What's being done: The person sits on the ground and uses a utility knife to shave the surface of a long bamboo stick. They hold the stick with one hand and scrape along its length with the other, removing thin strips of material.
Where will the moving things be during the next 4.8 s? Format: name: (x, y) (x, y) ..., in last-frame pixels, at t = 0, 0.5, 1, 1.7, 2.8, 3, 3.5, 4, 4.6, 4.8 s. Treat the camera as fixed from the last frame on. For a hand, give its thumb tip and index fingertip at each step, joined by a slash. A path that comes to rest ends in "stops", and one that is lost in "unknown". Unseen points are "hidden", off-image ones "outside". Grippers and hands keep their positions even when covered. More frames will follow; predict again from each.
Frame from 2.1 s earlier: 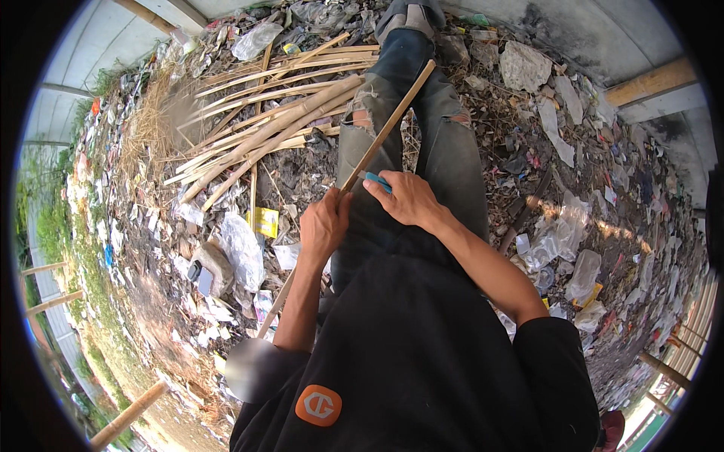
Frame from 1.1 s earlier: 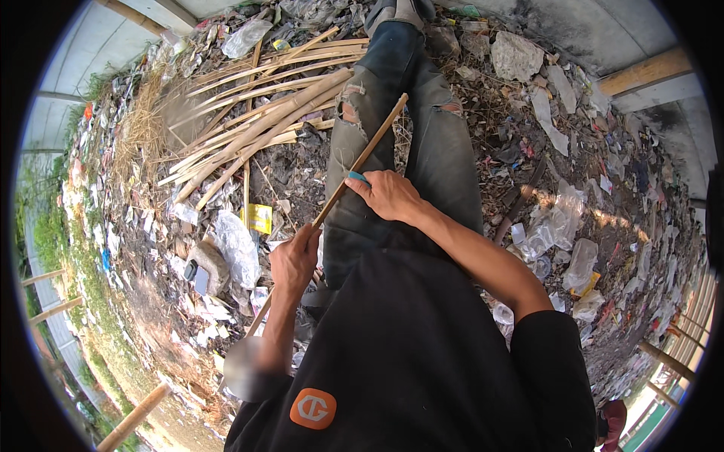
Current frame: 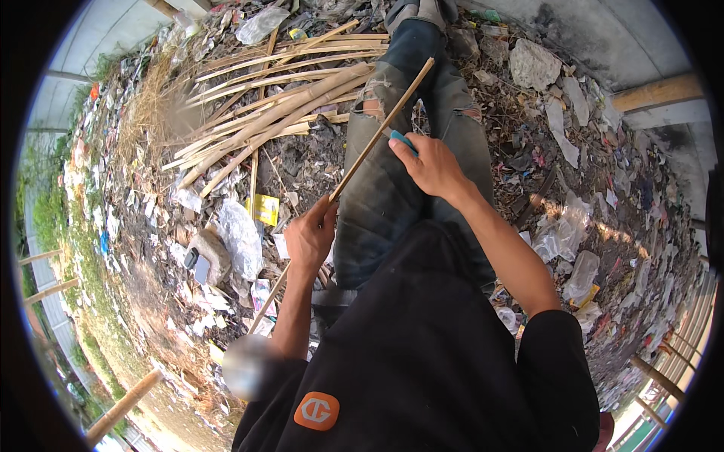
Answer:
long flat bamboo stick: (335, 194) (349, 186) (298, 241) (354, 182) (358, 189) (357, 189) (349, 184) (345, 195) (306, 252) (284, 270)
blue utility knife: (402, 140) (366, 183) (466, 115) (427, 103) (390, 162) (394, 157) (367, 185) (361, 195) (382, 168) (432, 116)
left hand: (332, 206)/(326, 197) (348, 192)/(344, 184) (288, 257)/(282, 247) (345, 205)/(338, 186) (361, 199)/(355, 186) (358, 199)/(352, 186) (350, 190)/(345, 184) (345, 201)/(340, 192) (304, 266)/(299, 254) (269, 298)/(265, 287)
right hand: (394, 141)/(410, 155) (358, 188)/(380, 192) (459, 108)/(465, 128) (400, 103)/(391, 118) (361, 175)/(376, 180) (370, 163)/(384, 176) (361, 188)/(383, 195) (354, 198)/(377, 203) (374, 170)/(394, 184) (423, 120)/(435, 139)

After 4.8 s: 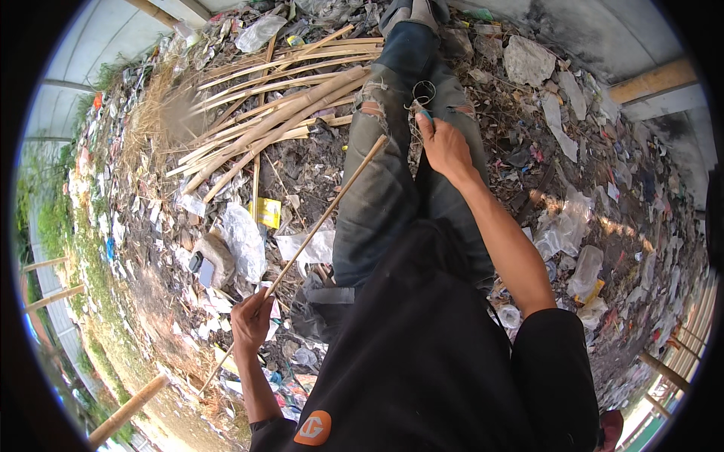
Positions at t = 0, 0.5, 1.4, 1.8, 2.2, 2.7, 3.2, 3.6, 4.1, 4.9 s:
long flat bamboo stick: (285, 269) (297, 220) (303, 218) (309, 221) (312, 210) (325, 209) (351, 201) (317, 249) (334, 210) (352, 184)
blue utility knife: (424, 114) (449, 101) (440, 90) (420, 78) (413, 97) (428, 115) (372, 197) (415, 151) (428, 100) (404, 136)
left hand: (271, 296)/(267, 285) (290, 242)/(285, 232) (300, 235)/(295, 226) (306, 237)/(300, 228) (310, 226)/(304, 218) (322, 220)/(318, 213) (354, 206)/(346, 191) (308, 264)/(308, 249) (322, 237)/(318, 216) (351, 201)/(343, 180)
right hand: (416, 118)/(429, 136) (424, 110)/(442, 113) (423, 105)/(433, 99) (415, 92)/(421, 88) (389, 114)/(408, 105) (407, 122)/(421, 129) (361, 202)/(386, 206) (406, 146)/(421, 164) (404, 95)/(391, 103) (374, 139)/(365, 147)

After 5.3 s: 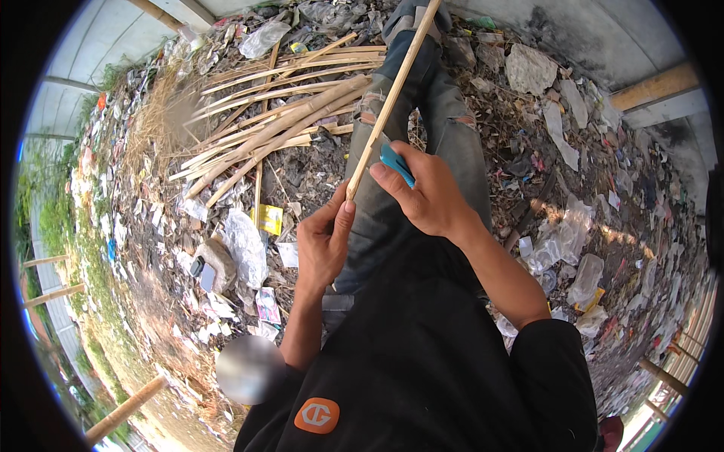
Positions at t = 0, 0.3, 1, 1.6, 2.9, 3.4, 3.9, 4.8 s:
long flat bamboo stick: (353, 185) (343, 182) (341, 184) (339, 182) (335, 170) (344, 200) (352, 173) (353, 207)
blue utility knife: (396, 165) (606, 278) (630, 319) (609, 331) (376, 147) (450, 77) (401, 153) (447, 107)
left hand: (350, 202)/(343, 181) (340, 198)/(333, 183) (338, 199)/(330, 183) (337, 197)/(327, 183) (334, 197)/(326, 176) (339, 221)/(333, 200) (352, 195)/(341, 171) (355, 219)/(345, 199)
right hand: (373, 170)/(388, 177) (636, 342)/(572, 328) (644, 375)/(566, 398) (635, 358)/(536, 391) (373, 137)/(395, 141) (439, 80)/(454, 105) (381, 158)/(404, 173) (435, 100)/(446, 118)

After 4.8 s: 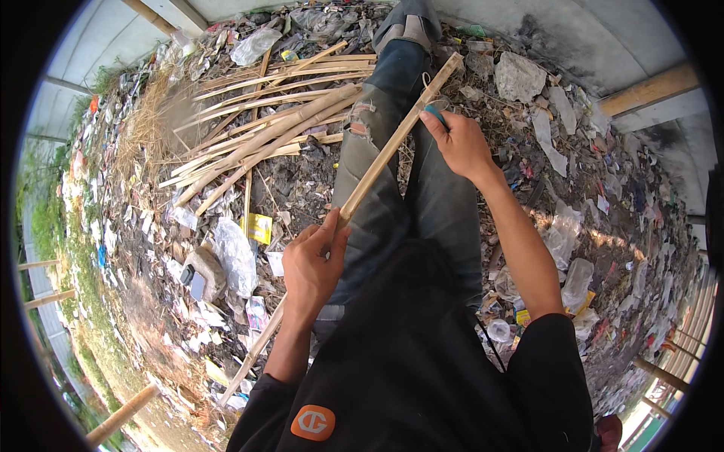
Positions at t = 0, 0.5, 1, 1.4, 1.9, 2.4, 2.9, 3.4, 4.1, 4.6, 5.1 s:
long flat bamboo stick: (343, 217) (338, 216) (325, 228) (326, 199) (306, 189) (251, 191) (276, 191) (346, 190) (343, 201) (340, 198) (333, 223)
blue utility knife: (436, 116) (480, 83) (509, 99) (443, 129) (377, 188) (371, 191) (402, 157) (394, 142) (390, 164) (355, 208) (433, 132)
left hand: (344, 229)/(335, 209) (334, 237)/(329, 214) (315, 250)/(310, 229) (333, 220)/(315, 200) (339, 194)/(334, 205) (272, 188)/(270, 200) (275, 205)/(266, 188) (340, 213)/(335, 186) (340, 219)/(340, 205) (337, 217)/(337, 211) (332, 235)/(337, 237)
right hand: (424, 110)/(435, 128) (476, 74)/(480, 95) (500, 91)/(504, 112) (428, 135)/(441, 130) (366, 199)/(384, 186) (366, 200)/(384, 188) (381, 166)/(399, 159) (355, 163)/(361, 158) (362, 173)/(376, 177) (342, 217)/(365, 209) (422, 132)/(438, 149)

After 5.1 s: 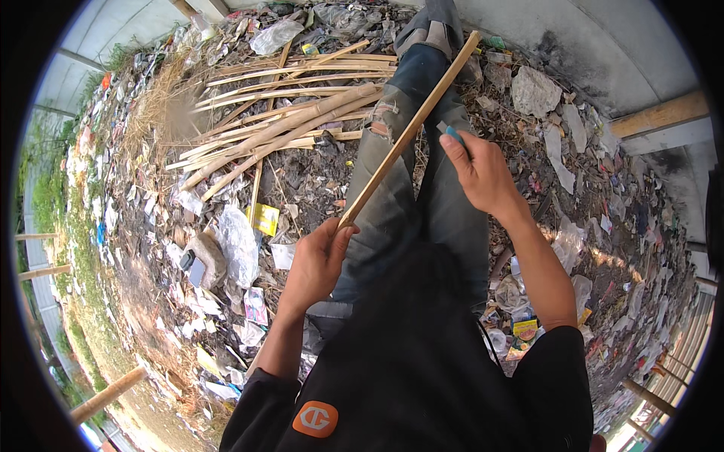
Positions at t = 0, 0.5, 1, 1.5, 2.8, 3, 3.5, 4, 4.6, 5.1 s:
long flat bamboo stick: (347, 219) (360, 192) (308, 232) (359, 194) (335, 221) (330, 220) (361, 204) (360, 197) (364, 203) (362, 209)
blue utility knife: (455, 138) (385, 194) (534, 106) (412, 153) (470, 112) (465, 117) (449, 133) (424, 163) (508, 128) (517, 121)
left hand: (346, 231)/(349, 234) (356, 206)/(354, 203) (304, 243)/(307, 242) (355, 211)/(358, 211) (331, 229)/(322, 225) (322, 235)/(315, 230) (346, 221)/(338, 216) (348, 210)/(341, 203) (348, 220)/(341, 208) (342, 228)/(338, 223)
right hand: (445, 137)/(457, 156) (371, 200)/(393, 195) (525, 93)/(521, 112) (375, 167)/(385, 160) (457, 118)/(469, 152) (509, 98)/(494, 116) (426, 127)/(420, 143) (384, 170)/(388, 175) (486, 90)/(466, 93) (502, 87)/(476, 84)

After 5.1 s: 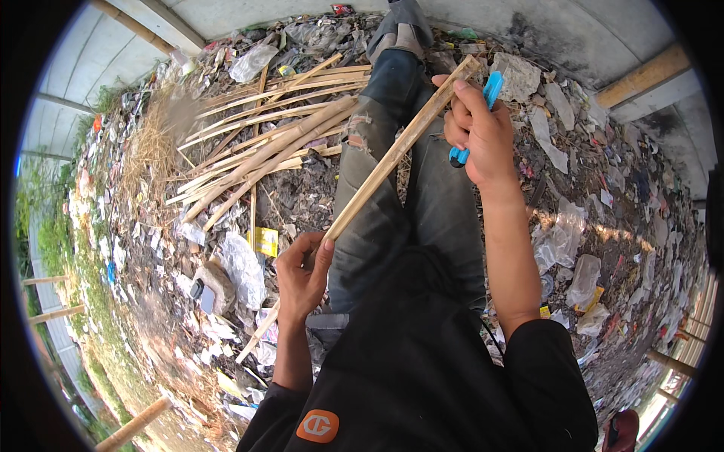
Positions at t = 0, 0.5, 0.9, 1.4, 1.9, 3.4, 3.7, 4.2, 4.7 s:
blue utility knife: (481, 113) (459, 131) (402, 176) (388, 186) (408, 151) (404, 158) (431, 142) (424, 141) (393, 158)
left hand: (330, 243)/(327, 238) (348, 241)/(346, 217) (350, 240)/(351, 223) (349, 236)/(339, 219) (342, 244)/(330, 226) (348, 238)/(356, 235) (353, 244)/(357, 235) (346, 245)/(343, 222) (339, 246)/(335, 225)
right hand: (460, 82)/(435, 83) (423, 118)/(415, 119) (362, 200)/(367, 188) (369, 200)/(394, 197) (392, 161)/(404, 169) (374, 165)/(369, 173) (403, 131)/(398, 151) (387, 148)/(386, 135) (372, 162)/(371, 164)

